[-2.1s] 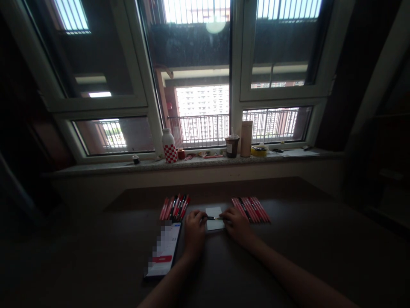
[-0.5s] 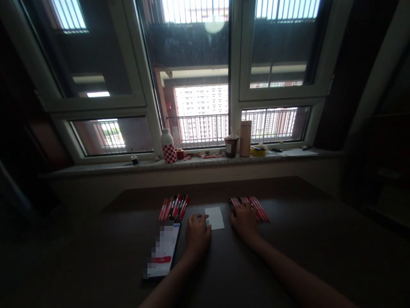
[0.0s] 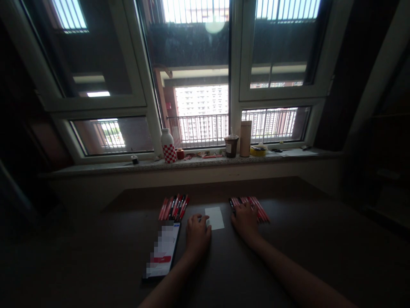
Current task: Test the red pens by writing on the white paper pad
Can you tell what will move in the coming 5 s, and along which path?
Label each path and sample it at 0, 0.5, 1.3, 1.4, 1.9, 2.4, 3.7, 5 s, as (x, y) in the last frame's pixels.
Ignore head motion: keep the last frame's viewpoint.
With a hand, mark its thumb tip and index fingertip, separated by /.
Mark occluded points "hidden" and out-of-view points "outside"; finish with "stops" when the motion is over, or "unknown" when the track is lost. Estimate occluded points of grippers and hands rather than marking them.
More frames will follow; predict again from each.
left hand: (208, 226)/(209, 217) (209, 226)/(211, 221) (209, 226)/(211, 221) (209, 226)/(211, 221) (209, 226)/(211, 221) (209, 223)/(210, 217) (204, 219)/(191, 211) (204, 220)/(195, 210)
right hand: (234, 212)/(234, 211) (234, 213)/(233, 211) (237, 212)/(236, 211) (237, 212)/(237, 211) (241, 211)/(240, 210) (235, 211)/(234, 209) (220, 224)/(218, 226) (221, 224)/(218, 227)

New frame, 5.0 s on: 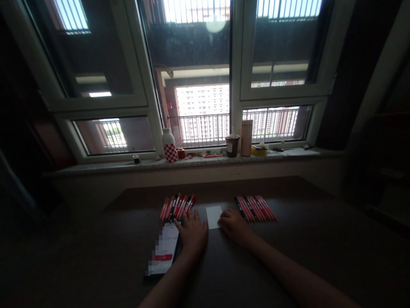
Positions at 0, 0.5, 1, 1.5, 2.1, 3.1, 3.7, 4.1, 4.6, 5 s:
red pen with clear barrel: (192, 204) (193, 204) (202, 207) (205, 210) (210, 209) (217, 218) stops
white paper pad: (215, 217) (215, 217) (214, 217) (216, 216) (214, 214) (215, 211) (213, 208) stops
left hand: (205, 219)/(196, 210) (205, 220)/(196, 209) (204, 220)/(197, 211) (197, 220)/(197, 218) (200, 218)/(203, 215) (214, 224)/(211, 215) (215, 223)/(212, 214) (212, 223)/(212, 219) (210, 221)/(212, 220) (207, 221)/(210, 223)
right hand: (222, 224)/(219, 226) (221, 223)/(219, 226) (222, 223)/(219, 225) (222, 222)/(219, 222) (222, 222)/(216, 216) (230, 216)/(225, 216) (230, 216)/(225, 216) (228, 216)/(224, 216) (225, 217)/(222, 218) (223, 219)/(220, 217)

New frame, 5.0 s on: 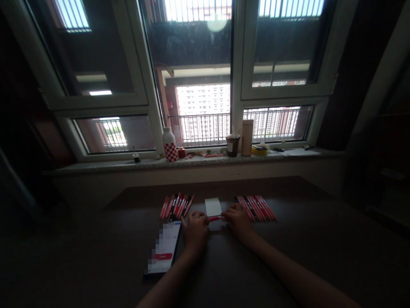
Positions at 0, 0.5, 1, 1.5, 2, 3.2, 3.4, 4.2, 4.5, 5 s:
left hand: (206, 220)/(210, 223) (207, 220)/(210, 214) (205, 219)/(208, 219) (207, 221)/(209, 219) (206, 219)/(208, 219) (206, 218)/(209, 216) (208, 218)/(209, 213) (205, 217)/(207, 217) stops

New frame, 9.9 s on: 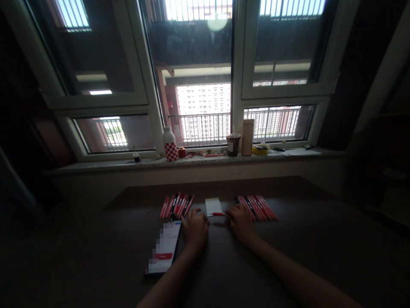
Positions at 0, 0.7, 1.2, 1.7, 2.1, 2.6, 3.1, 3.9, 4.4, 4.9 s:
red pen with clear barrel: (218, 214) (219, 214) (218, 217) (218, 216) (219, 215) (222, 214) (225, 212) stops
left hand: (206, 222)/(207, 221) (206, 222)/(207, 220) (207, 220)/(209, 216) (206, 218)/(209, 218) (203, 217)/(205, 217) (199, 216)/(199, 215) (198, 216)/(197, 215) stops
right hand: (227, 215)/(224, 216) (227, 215)/(224, 215) (226, 216)/(223, 215) (227, 215)/(223, 215) (229, 215)/(225, 215) (231, 214)/(227, 214) (235, 213)/(230, 213) (238, 213)/(233, 212) stops

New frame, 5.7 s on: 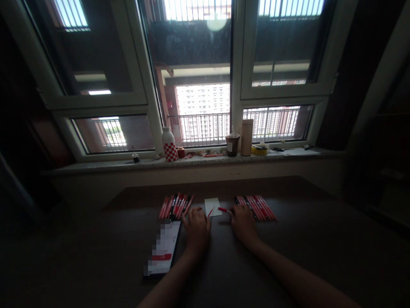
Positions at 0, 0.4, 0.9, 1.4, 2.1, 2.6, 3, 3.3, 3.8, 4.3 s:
red pen with clear barrel: (225, 210) (225, 211) (224, 211) (223, 212) (223, 212) (223, 212) (219, 218) (219, 218) (220, 217) (223, 214)
right hand: (232, 212)/(230, 212) (232, 213)/(230, 213) (231, 214)/(229, 213) (230, 214)/(228, 214) (230, 214)/(228, 214) (230, 214)/(227, 214) (227, 218)/(223, 217) (227, 218)/(223, 217) (229, 217)/(224, 216) (230, 215)/(226, 214)

